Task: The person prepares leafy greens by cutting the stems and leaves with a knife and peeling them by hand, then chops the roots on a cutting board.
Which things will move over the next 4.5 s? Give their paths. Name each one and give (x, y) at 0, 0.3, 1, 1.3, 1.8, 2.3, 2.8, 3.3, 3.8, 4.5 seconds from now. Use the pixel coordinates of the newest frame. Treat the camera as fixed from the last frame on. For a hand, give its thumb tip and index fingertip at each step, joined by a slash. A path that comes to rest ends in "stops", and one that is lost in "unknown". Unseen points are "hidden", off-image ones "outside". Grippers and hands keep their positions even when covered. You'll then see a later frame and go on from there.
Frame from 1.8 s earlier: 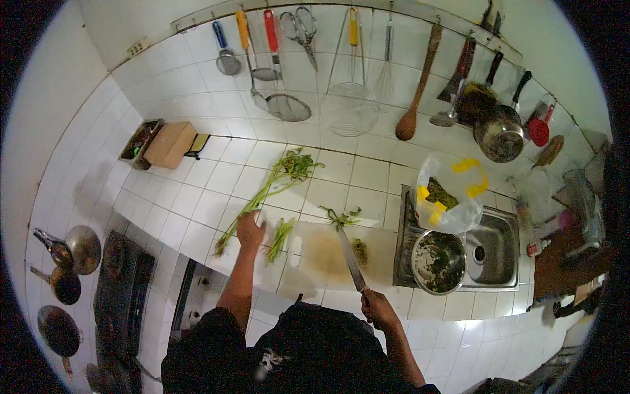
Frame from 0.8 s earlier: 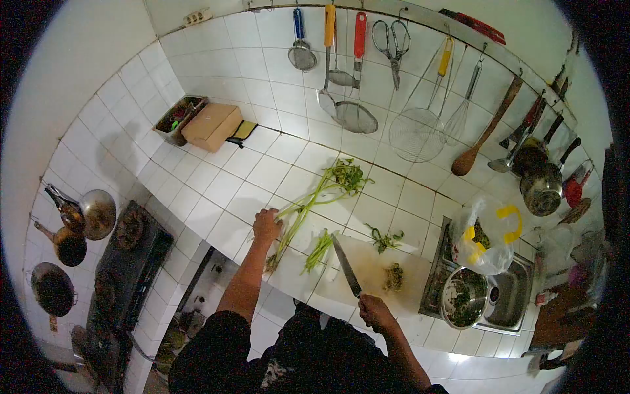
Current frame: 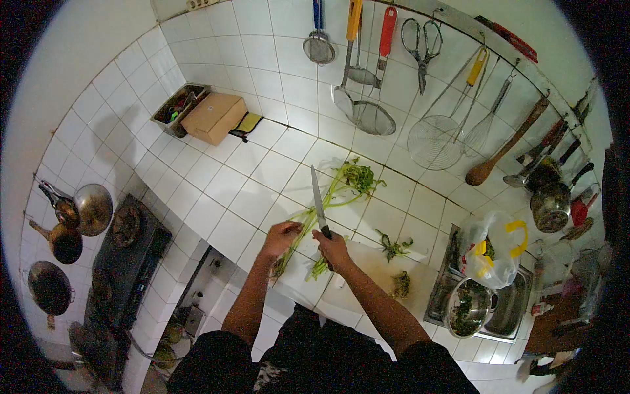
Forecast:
large kitchen knife: (319, 204) (320, 198) (330, 181) (332, 183) (321, 189) (339, 184) (399, 224) (425, 249) (433, 268) (441, 290)
leafy green stalks with root: (315, 213) (315, 213) (320, 206) (315, 211) (328, 218) (328, 221) (336, 217) (321, 212) (313, 221) (318, 223)
single long green stalk: hidden hidden hidden hidden hidden (326, 223) (383, 242) (407, 260) (415, 283) (423, 299)
left hand: (300, 230)/(301, 226) (302, 239)/(300, 231) (302, 214)/(299, 213) (302, 192)/(300, 191) (280, 166)/(279, 164) (310, 228)/(308, 225) (314, 248)/(304, 229) (297, 231)/(298, 223) (301, 246)/(298, 230) (270, 209)/(272, 206)
right hand: (314, 233)/(320, 243) (312, 223)/(317, 230) (326, 215)/(326, 220) (319, 210)/(323, 217) (309, 206)/(315, 214) (338, 199)/(321, 207) (382, 245)/(378, 247) (403, 277)/(398, 277) (412, 296)/(407, 297) (418, 316)/(414, 315)

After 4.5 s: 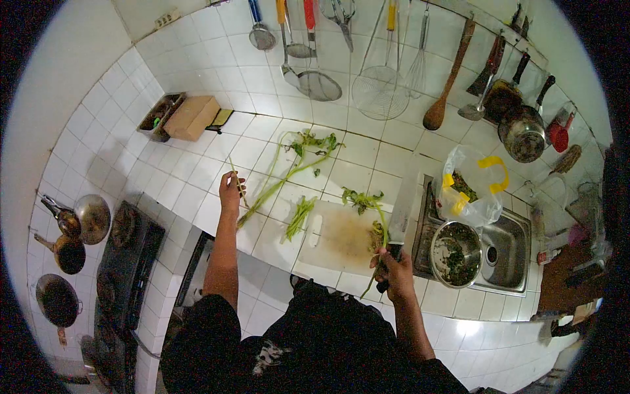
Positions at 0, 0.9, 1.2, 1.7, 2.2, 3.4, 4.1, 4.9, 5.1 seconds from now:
large kitchen knife: (401, 219) (417, 232) (420, 229) (419, 226) (418, 235) (448, 219) (433, 225) (496, 261) (477, 249)
single long green stalk: (384, 231) (401, 239) (403, 239) (399, 250) (398, 260) (416, 251) (407, 257) (457, 287) (438, 277)
left hand: (235, 175)/(238, 173) (298, 207)/(298, 207) (321, 217)/(321, 217) (365, 225)/(365, 194) (388, 245)/(391, 234) (366, 199)/(366, 190) (356, 237)/(355, 236) (326, 187)/(326, 187) (365, 189)/(366, 187)
right hand: (382, 249)/(379, 251) (397, 260)/(395, 262) (399, 260)/(396, 262) (400, 264)/(394, 268) (401, 276)/(396, 281) (433, 263)/(429, 269) (419, 268)/(417, 274) (463, 302)/(460, 306) (447, 292)/(443, 298)

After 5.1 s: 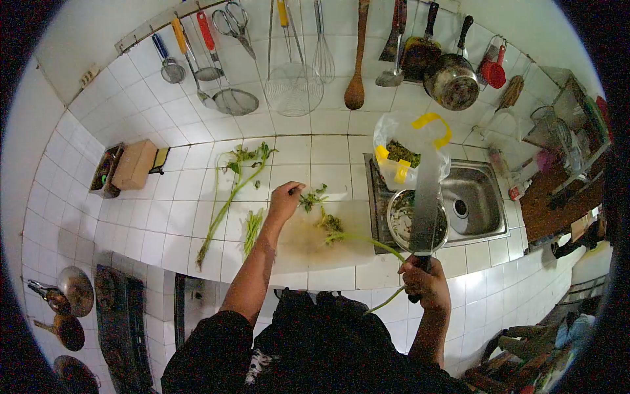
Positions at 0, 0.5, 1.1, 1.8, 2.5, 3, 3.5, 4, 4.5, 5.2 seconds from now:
large kitchen knife: (425, 212) (420, 215) (413, 212) (390, 202) (331, 227) (324, 250) (318, 261) (315, 257) (331, 252) (318, 261)
single long green stalk: (392, 252) (392, 255) (388, 254) (368, 242) (306, 247) (299, 250) (301, 242) (291, 259) (300, 237) (302, 240)
left hand: (301, 187)/(301, 185) (323, 211)/(316, 195) (300, 193)/(298, 188) (322, 227)/(329, 217) (282, 206)/(290, 208) (304, 238)/(293, 228) (297, 252)/(295, 249) (293, 244)/(291, 242) (299, 248)/(291, 238) (298, 252)/(295, 250)
right hand: (407, 264)/(405, 270) (402, 268)/(402, 273) (397, 265)/(396, 272) (377, 254)/(375, 260) (336, 271)/(336, 276) (336, 271)/(339, 279) (330, 269)/(337, 274) (326, 267)/(334, 272) (341, 266)/(344, 271) (328, 270)/(336, 276)

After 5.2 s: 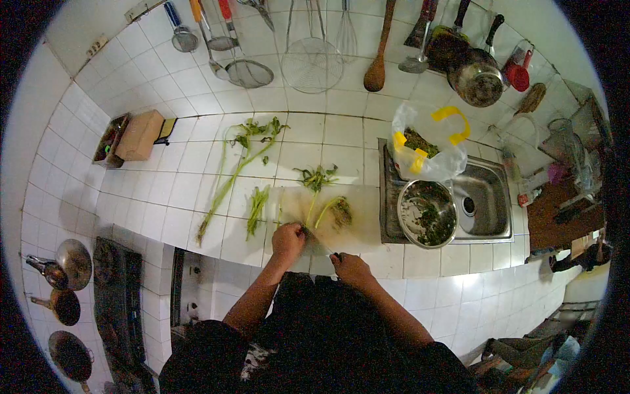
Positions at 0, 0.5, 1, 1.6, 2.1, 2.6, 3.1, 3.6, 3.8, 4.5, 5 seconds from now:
large kitchen knife: (323, 245) (325, 244) (344, 230) (345, 235) (340, 233) (331, 220) (312, 214) (309, 207) (307, 206) (288, 203) (285, 208)
single long green stalk: (308, 222) (308, 220) (317, 210) (288, 214) (299, 231) (302, 210) (287, 207) (287, 200) (284, 196) (271, 196) (269, 192)
short green stem piece: (325, 211) (325, 211) (321, 207) (294, 203) (266, 221) stops
left hand: (303, 234)/(300, 231) (305, 235)/(300, 232) (317, 218)/(310, 207) (305, 232)/(294, 227) (310, 229)/(308, 227) (303, 206)/(304, 209) (287, 203)/(292, 207) (287, 196)/(290, 201) (283, 191)/(285, 195) (273, 198)/(274, 203) (270, 195)/(270, 198)
right hand: (333, 256)/(340, 262) (337, 255)/(343, 261) (355, 254)/(356, 261) (354, 257)/(355, 261) (353, 259)/(354, 266) (350, 260)/(348, 276) (339, 258)/(336, 277) (336, 253)/(335, 268) (332, 250)/(333, 266) (311, 243)/(315, 260) (308, 246)/(313, 263)

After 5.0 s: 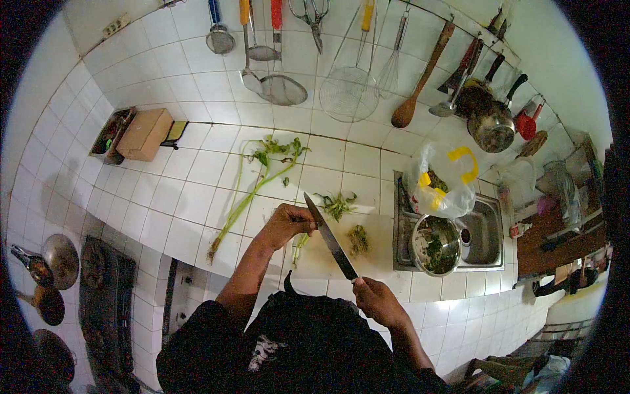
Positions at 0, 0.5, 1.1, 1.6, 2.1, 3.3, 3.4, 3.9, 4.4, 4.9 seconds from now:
large kitchen knife: (332, 241) (334, 231) (332, 231) (333, 225) (336, 220) (335, 222) (336, 224) (331, 218) (340, 220) (344, 222)
single long green stalk: (313, 223) (319, 225) (314, 221) (320, 224) (320, 214) (322, 215) (323, 215) (309, 247) (303, 272) (310, 279)
left hand: (315, 227)/(312, 229) (322, 230)/(319, 231) (316, 223)/(319, 224) (324, 230)/(322, 228) (323, 217)/(324, 212) (323, 214)/(324, 217) (326, 216)/(325, 219) (335, 226)/(334, 228) (311, 228)/(310, 227) (310, 275)/(309, 271)
right hand: (356, 278)/(356, 293) (354, 271)/(351, 286) (354, 268)/(351, 284) (354, 260)/(351, 279) (358, 255)/(354, 274) (353, 258)/(350, 276) (351, 260)/(348, 278) (350, 249)/(348, 269) (353, 248)/(351, 265) (356, 250)/(354, 266)

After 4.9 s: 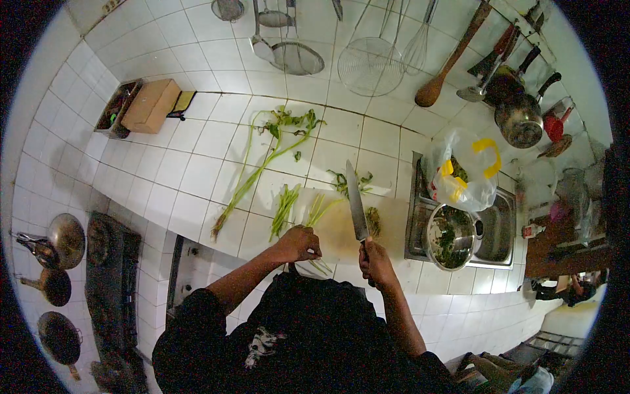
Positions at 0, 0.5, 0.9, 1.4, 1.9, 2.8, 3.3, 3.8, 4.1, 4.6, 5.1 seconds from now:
large kitchen knife: (357, 207) (357, 213) (354, 213) (353, 213) (376, 223) (391, 234) (384, 231) (376, 234) (376, 235) (376, 240) (372, 243)
single long green stalk: (317, 264) (321, 269) (306, 250) (273, 213) hidden hidden hidden hidden hidden hidden hidden
short green stem piece: (317, 211) (317, 211) (317, 211) (317, 211) (325, 207) (336, 208) (359, 214) (357, 222) (355, 222) (355, 231) (357, 238)
left hand: (317, 259)/(316, 254) (313, 268)/(316, 262) (309, 254)/(309, 250) (280, 211)/(274, 208) (327, 216)/(324, 210) (338, 205)/(337, 204) (358, 217)/(362, 213) (357, 227)/(360, 222) (353, 227)/(356, 219) (357, 233)/(357, 234) (361, 241)/(359, 242)
right hand: (368, 238)/(365, 256) (367, 245)/(362, 261) (364, 244)/(359, 261) (365, 245)/(361, 261) (388, 254)/(382, 271) (403, 266)/(397, 282) (403, 274)/(394, 288) (397, 280)/(391, 290) (398, 281)/(396, 291) stops

